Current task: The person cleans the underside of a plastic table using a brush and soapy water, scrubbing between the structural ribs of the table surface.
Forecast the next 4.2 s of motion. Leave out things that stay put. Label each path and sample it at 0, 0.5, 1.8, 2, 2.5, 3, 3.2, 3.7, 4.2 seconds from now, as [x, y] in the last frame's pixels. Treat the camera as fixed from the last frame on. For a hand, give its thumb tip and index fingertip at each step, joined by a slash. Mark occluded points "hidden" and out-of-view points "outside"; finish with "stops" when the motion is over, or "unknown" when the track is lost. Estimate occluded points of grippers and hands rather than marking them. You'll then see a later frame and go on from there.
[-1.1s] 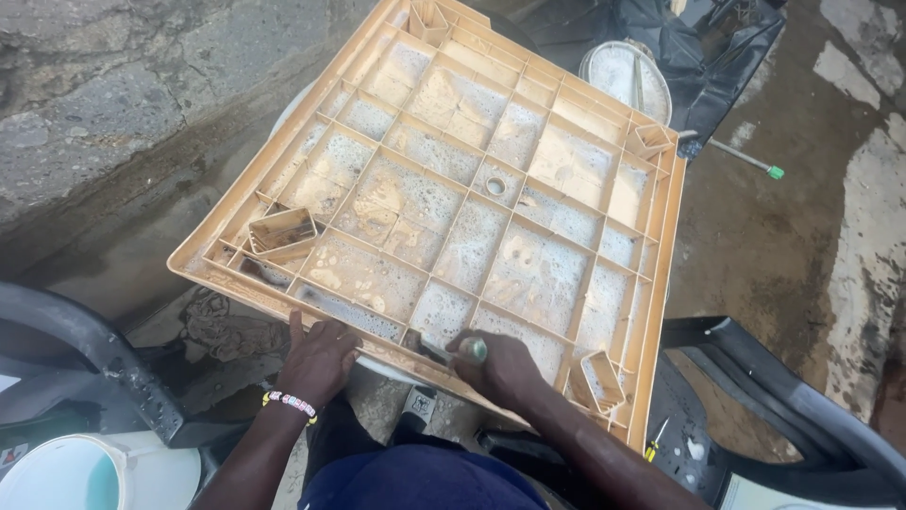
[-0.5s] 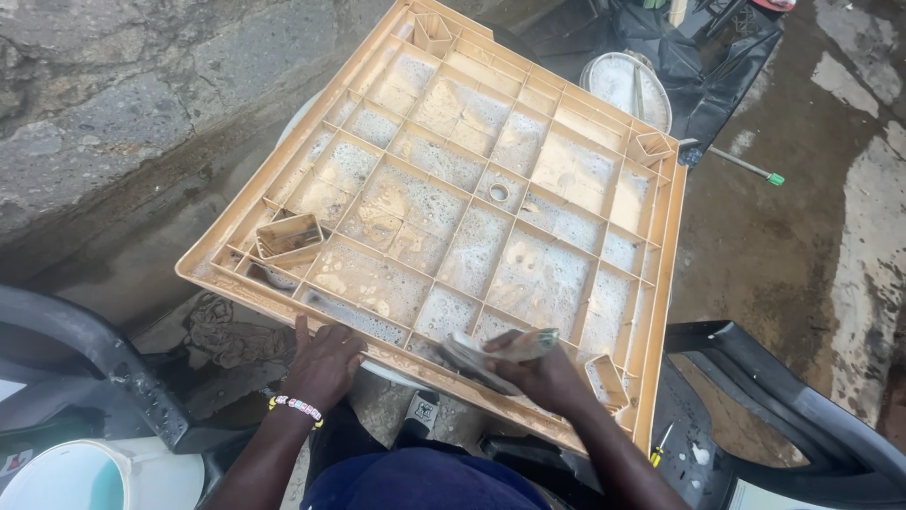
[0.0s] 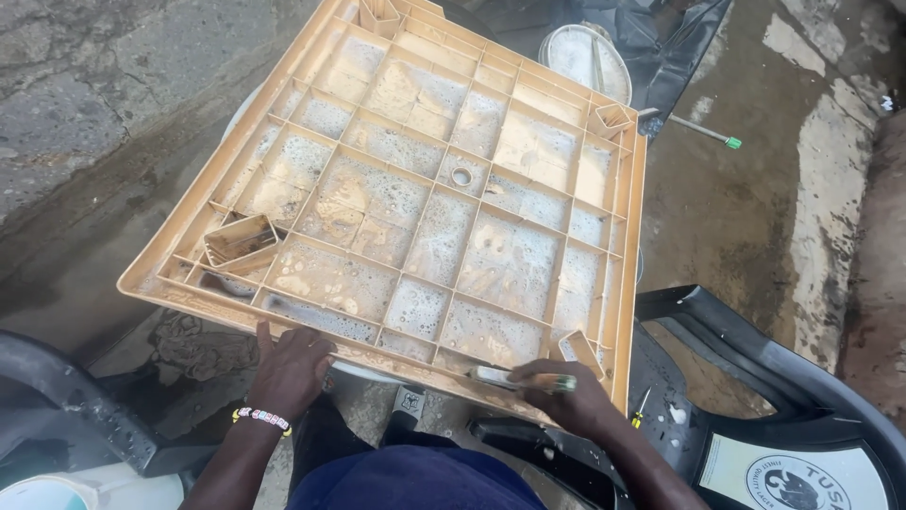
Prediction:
paintbrush with worn green handle: [518, 380] [475, 400] [517, 381] [499, 359] [531, 353] [531, 359] [513, 352] [528, 376] [547, 383]
right hand: [514, 387]/[506, 377] [482, 401]/[462, 389] [519, 387]/[524, 398] [502, 358]/[506, 376] [520, 318]/[529, 350] [522, 326]/[529, 357] [513, 328]/[518, 360] [541, 372]/[525, 378] [585, 387]/[595, 388]

